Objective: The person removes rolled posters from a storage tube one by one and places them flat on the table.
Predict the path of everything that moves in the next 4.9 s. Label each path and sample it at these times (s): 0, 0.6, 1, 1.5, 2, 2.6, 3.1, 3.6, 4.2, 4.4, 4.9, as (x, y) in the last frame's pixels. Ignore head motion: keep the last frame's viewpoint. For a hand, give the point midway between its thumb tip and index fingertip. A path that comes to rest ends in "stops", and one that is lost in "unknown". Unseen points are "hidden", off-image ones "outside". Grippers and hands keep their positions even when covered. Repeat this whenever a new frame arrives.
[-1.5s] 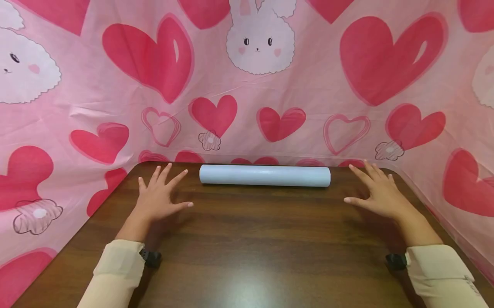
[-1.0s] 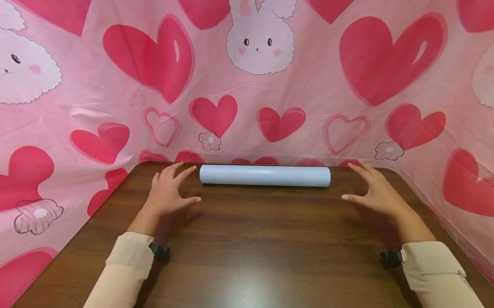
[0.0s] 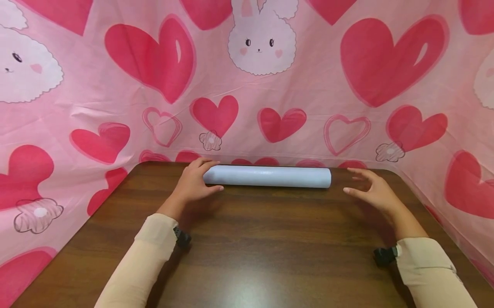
light blue storage tube: (266, 175) (266, 175) (266, 175) (266, 175) (265, 178) (265, 180) (266, 179) (266, 182) (262, 179) (256, 182) (254, 182)
left hand: (220, 176) (233, 174) (243, 172) (251, 174) (254, 177) (254, 180) (252, 180) (250, 182) (250, 177) (258, 181) (264, 183)
right hand: (350, 179) (348, 177) (349, 173) (350, 170) (347, 168) (349, 169) (346, 174) (336, 180) (327, 178) (322, 180) (323, 180)

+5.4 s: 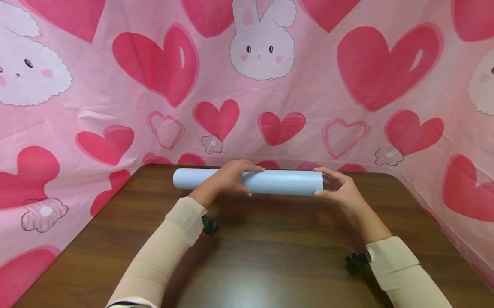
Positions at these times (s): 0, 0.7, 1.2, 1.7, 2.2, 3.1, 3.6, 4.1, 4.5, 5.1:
light blue storage tube: (249, 181) (238, 178) (235, 178) (235, 179) (233, 180) (225, 179) (223, 180) (219, 181) (218, 183) (215, 183)
race driver poster with white back: hidden hidden hidden hidden (301, 180) (306, 179) (309, 179) (312, 180) (312, 181) (309, 185)
left hand: (259, 183) (243, 179) (239, 179) (238, 181) (238, 182) (232, 181) (230, 182) (227, 183) stops
right hand: (316, 182) (311, 174) (301, 177) (299, 176) (302, 174) (318, 173) (327, 174) (335, 175) (336, 177) (323, 175)

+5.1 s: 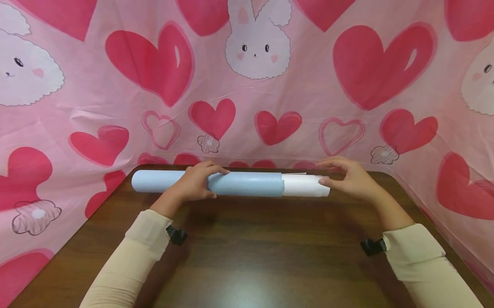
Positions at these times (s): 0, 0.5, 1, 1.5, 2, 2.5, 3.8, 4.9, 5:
light blue storage tube: (211, 183) (212, 183) (212, 183) (208, 183) (211, 184) (212, 182) (204, 182) (190, 186) (189, 187)
race driver poster with white back: (306, 185) (304, 186) (306, 186) (310, 185) (308, 186) (305, 185) (311, 186) (318, 189) (318, 189)
left hand: (222, 186) (225, 186) (224, 186) (221, 186) (224, 187) (226, 185) (218, 185) (202, 188) (201, 188)
right hand: (319, 175) (299, 188) (306, 188) (318, 186) (314, 186) (305, 187) (325, 187) (352, 191) (353, 191)

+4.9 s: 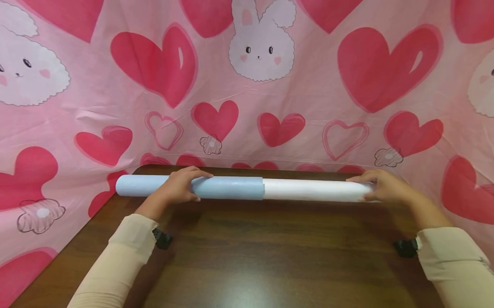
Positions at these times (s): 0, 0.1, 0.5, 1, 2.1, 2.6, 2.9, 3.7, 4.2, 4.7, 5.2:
light blue storage tube: (193, 187) (191, 187) (186, 188) (160, 187) (135, 194) (119, 201) (114, 203) (109, 205) stops
race driver poster with white back: (321, 191) (321, 191) (327, 196) (345, 195) (341, 193) (339, 193) (340, 194) (339, 196) (337, 196) stops
left hand: (205, 189) (203, 189) (198, 188) (176, 183) (155, 183) (140, 186) (134, 188) (127, 191) (129, 189) (133, 188) (135, 187)
right hand: (355, 193) (357, 194) (364, 199) (386, 205) (379, 205) (377, 205) (377, 206) (378, 209) stops

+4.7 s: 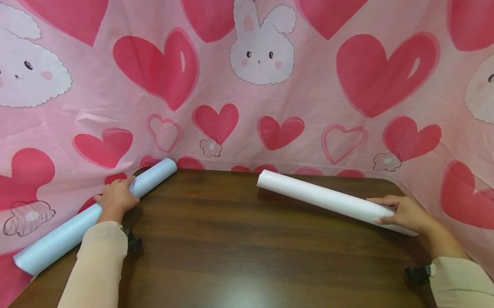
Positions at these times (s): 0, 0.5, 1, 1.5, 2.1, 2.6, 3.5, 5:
race driver poster with white back: (336, 201) (334, 202) (330, 202) (322, 201) (302, 197) (283, 189) (258, 179) (271, 195)
left hand: (132, 189) (135, 189) (139, 190) (147, 184) (194, 183) (235, 191) (256, 180) (262, 178)
right hand: (375, 213) (373, 213) (368, 213) (361, 212) (344, 208) (330, 203) (299, 203) (285, 188)

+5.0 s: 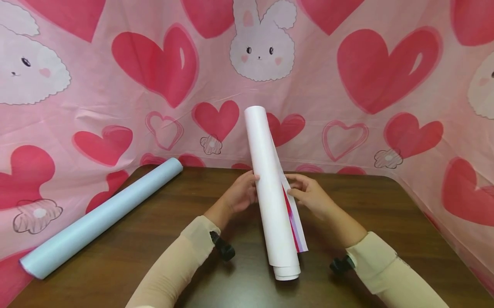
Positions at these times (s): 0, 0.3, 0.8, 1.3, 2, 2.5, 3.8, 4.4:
race driver poster with white back: (271, 192) (272, 201) (275, 214) (274, 219) (280, 220) (280, 223) (287, 224) (280, 222)
left hand: (262, 175) (262, 185) (270, 196) (265, 193) (285, 228) (274, 234) (249, 232) (230, 230)
right hand: (286, 185) (291, 193) (291, 198) (297, 198) (299, 205) (306, 211) (339, 213) (353, 211)

